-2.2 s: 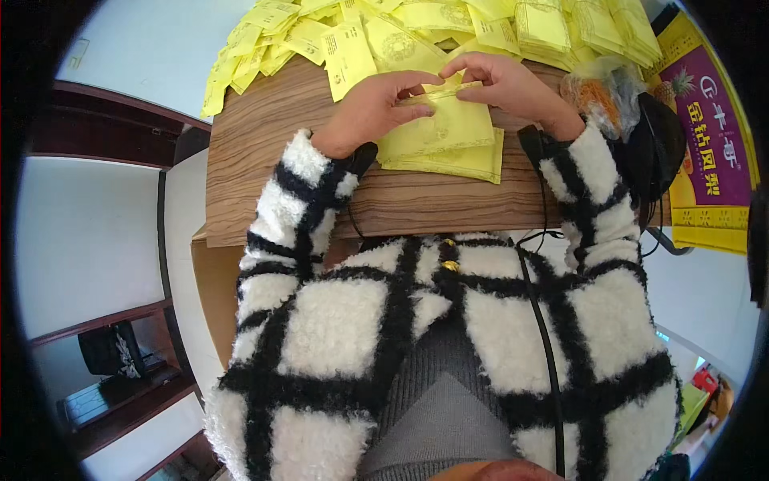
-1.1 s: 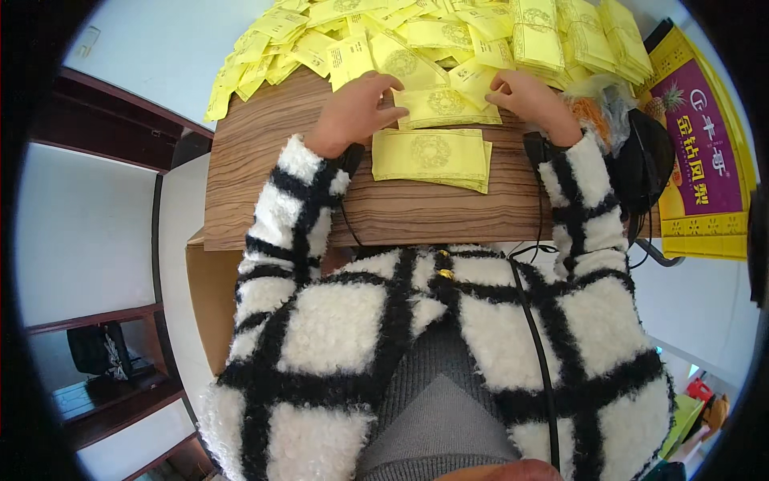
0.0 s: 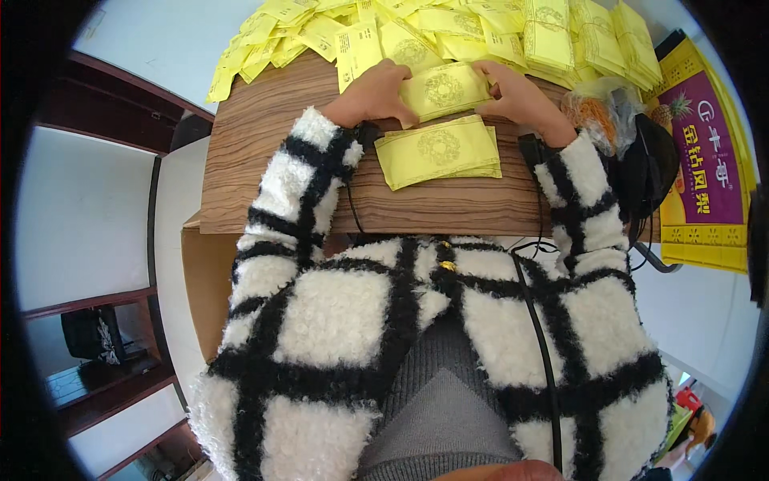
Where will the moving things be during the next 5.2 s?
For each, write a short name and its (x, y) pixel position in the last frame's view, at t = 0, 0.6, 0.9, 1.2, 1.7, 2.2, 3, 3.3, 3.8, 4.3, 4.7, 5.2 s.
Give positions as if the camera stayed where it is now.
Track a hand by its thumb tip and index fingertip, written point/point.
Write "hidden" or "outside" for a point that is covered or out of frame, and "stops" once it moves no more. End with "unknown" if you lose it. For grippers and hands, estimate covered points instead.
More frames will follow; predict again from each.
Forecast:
stack of yellow paper envelopes: (442, 156) (442, 156) (450, 143) (447, 143) (444, 133) (436, 137) stops
yellow paper envelope: (443, 90) (447, 126) (449, 137) (447, 135) (444, 123) (439, 127) stops
yellow paper envelope: (358, 52) (358, 52) (358, 52) (358, 52) (358, 52) (368, 43) (379, 35) (334, 31) (417, 36) (427, 62) (420, 70) (428, 108)
left hand: (415, 112)/(406, 79) (419, 129)/(424, 105) (427, 166)/(439, 111) (418, 165)/(436, 107) (420, 151)/(433, 95) (396, 95)/(392, 56) (353, 70)/(348, 61) (313, 47)/(303, 38) (361, 36)/(373, 29) (394, 81)/(398, 53) (391, 73)/(388, 51) (408, 103)/(411, 87)
right hand: (477, 105)/(473, 65) (484, 112)/(472, 89) (486, 131)/(481, 110) (472, 156)/(447, 98) (473, 160)/(440, 92) (458, 159)/(436, 90) (450, 166)/(434, 101) (436, 152)/(426, 99) (468, 68)/(480, 37) (477, 68)/(484, 35) (470, 70)/(464, 44) (473, 93)/(460, 75)

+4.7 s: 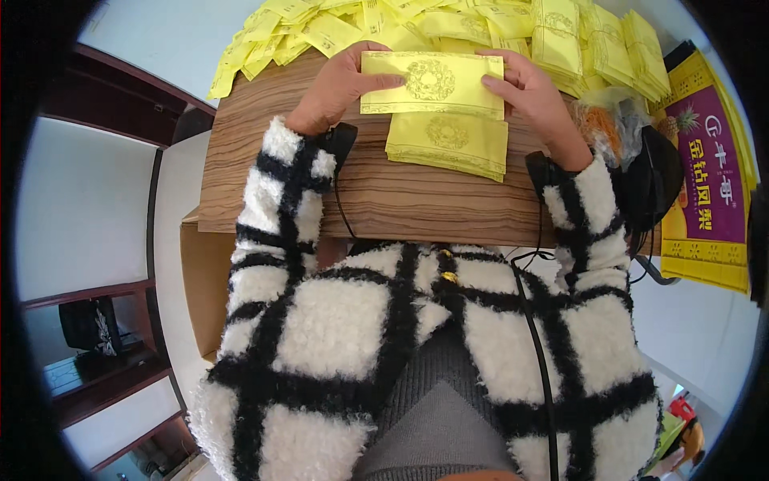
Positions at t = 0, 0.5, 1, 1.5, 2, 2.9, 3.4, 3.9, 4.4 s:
yellow paper envelope: (431, 82) (438, 119) (417, 63) (444, 66) (447, 124) (445, 137) (445, 137) (445, 137) hidden
yellow paper envelope: (421, 59) (421, 59) (421, 59) (421, 59) (421, 59) (421, 59) (415, 64) (429, 59) (446, 126)
left hand: (400, 78)/(396, 54) (416, 109)/(420, 92) (415, 58)/(417, 50) (387, 44)/(385, 34) (401, 114)/(413, 92) (375, 71)/(377, 70) (375, 61)/(373, 61) (370, 43)/(370, 39) (409, 93)/(419, 82)
right hand: (482, 77)/(476, 48) (484, 100)/(471, 81) (465, 97)/(455, 75) (489, 79)/(484, 63) (486, 118)/(478, 106) (478, 105)/(480, 100) (431, 86)/(451, 52) (465, 56)/(477, 41) (486, 119)/(487, 110)

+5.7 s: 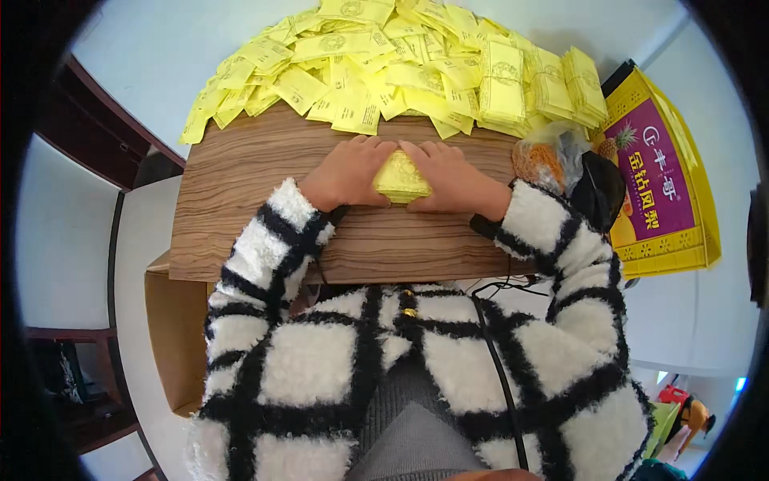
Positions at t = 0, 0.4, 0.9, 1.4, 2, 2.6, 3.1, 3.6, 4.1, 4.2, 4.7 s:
yellow paper envelope: (460, 95) (459, 92) (466, 77) (408, 106) (402, 151) (398, 166) (399, 166) (399, 166) (399, 166) (399, 166) hidden
yellow paper envelope: (417, 79) (417, 79) (417, 79) (417, 79) (417, 79) (417, 79) (415, 90) (418, 81) (378, 124) (381, 120) (398, 139)
right hand: (413, 206)/(405, 140) (445, 118)/(457, 99) (479, 88)/(485, 91) (465, 105)/(464, 111) (452, 143)/(449, 127) (451, 157)/(452, 145) (441, 106)/(447, 97) (443, 84)/(448, 81) (415, 140)/(408, 128) (424, 125)/(418, 108) (447, 122)/(446, 121)

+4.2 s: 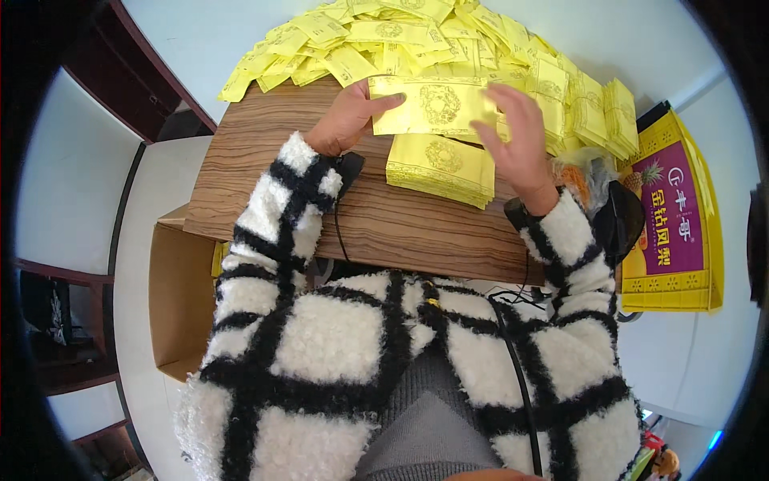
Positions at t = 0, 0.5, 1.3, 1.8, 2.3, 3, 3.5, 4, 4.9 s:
yellow paper envelope: (435, 105) (447, 128) (442, 155) (446, 154) (446, 154) (446, 154) hidden hidden hidden
yellow paper envelope: (478, 121) (478, 121) (478, 121) (480, 124) (479, 121) (437, 115) (441, 138) (441, 146) (438, 151)
left hand: (403, 91)/(407, 80) (407, 99)/(413, 100) (406, 129)/(388, 138) (401, 110)/(383, 133) (400, 97)/(389, 119) (407, 104)/(410, 92) (408, 127)/(419, 109) (409, 134)/(418, 116) (409, 144)/(416, 126)
right hand: (475, 119)/(472, 101) (494, 123)/(492, 122) (476, 147)/(483, 151) (500, 131)/(500, 136) (494, 134)/(495, 106) (471, 140)/(461, 116) (458, 172)/(464, 112) (465, 176)/(465, 117) (445, 190)/(445, 129)

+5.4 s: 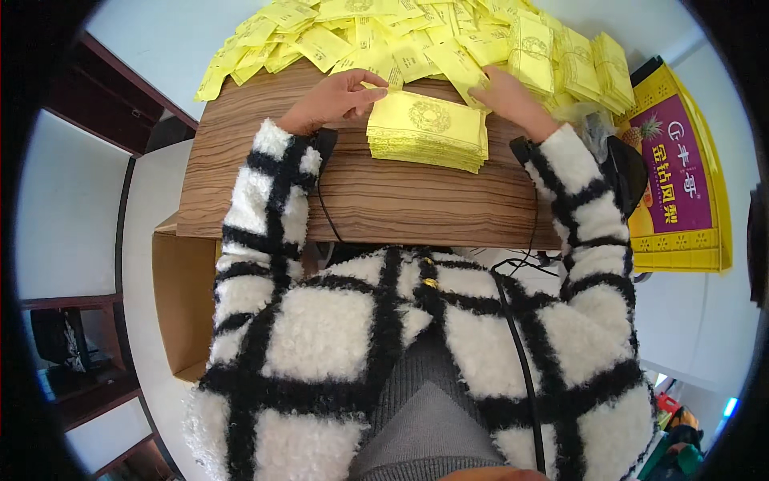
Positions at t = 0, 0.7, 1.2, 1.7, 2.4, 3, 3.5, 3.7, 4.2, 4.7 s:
stack of yellow paper envelopes: (428, 136) (428, 136) (428, 136) (428, 136) (428, 136) (394, 146) (392, 154) (401, 149) (390, 120) (401, 128)
yellow paper envelope: (461, 72) (455, 60) (422, 116) (420, 117) (435, 116) (398, 140) hidden hidden hidden hidden
left hand: (384, 95)/(385, 88) (373, 73)/(382, 77) (385, 97)/(393, 79) (384, 111)/(397, 92) (367, 86)/(370, 72) (386, 150)/(404, 107) (372, 166)/(399, 122) (384, 165)/(400, 114) (379, 137)/(388, 93) (378, 147)/(388, 105)
right hand: (469, 88)/(476, 69) (471, 75)/(474, 62) (450, 148)/(441, 100) (428, 153)/(424, 93) (464, 89)/(452, 64) (471, 52)/(455, 49) (452, 55)/(441, 52) (454, 57)/(444, 55) (452, 59)/(442, 58) (438, 71)/(429, 72)

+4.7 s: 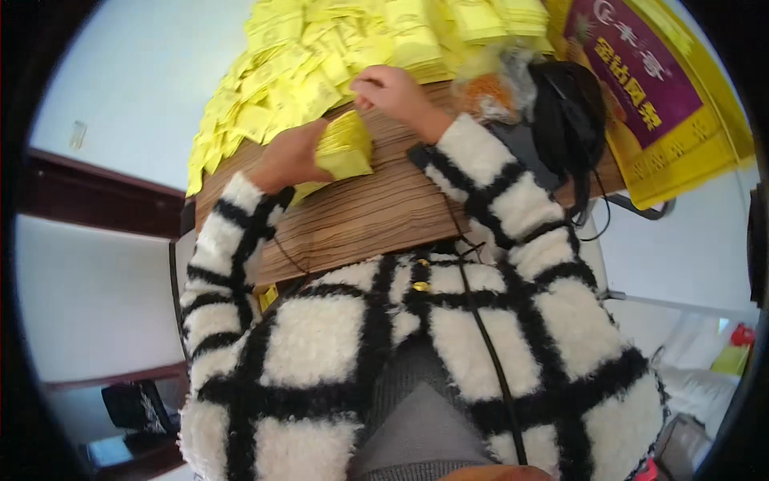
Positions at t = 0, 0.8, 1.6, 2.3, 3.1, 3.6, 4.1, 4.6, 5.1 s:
stack of yellow paper envelopes: (327, 154) (338, 149) (342, 144) (343, 143) (351, 147) (349, 150) (330, 125) stops
left hand: (332, 174)/(328, 133) (346, 171)/(338, 131) (353, 163)/(343, 127) (353, 165)/(346, 123) (363, 168)/(354, 135) (359, 167)/(352, 136) (346, 150)/(326, 113) (293, 119)/(336, 102) (293, 120)/(335, 102)
right hand: (354, 84)/(353, 87) (373, 93)/(376, 99) (390, 105)/(398, 109) (392, 101)/(397, 103) (412, 112)/(415, 118) (406, 114)/(412, 119) (382, 91)/(389, 103) (353, 91)/(350, 103) (348, 107)/(351, 109)

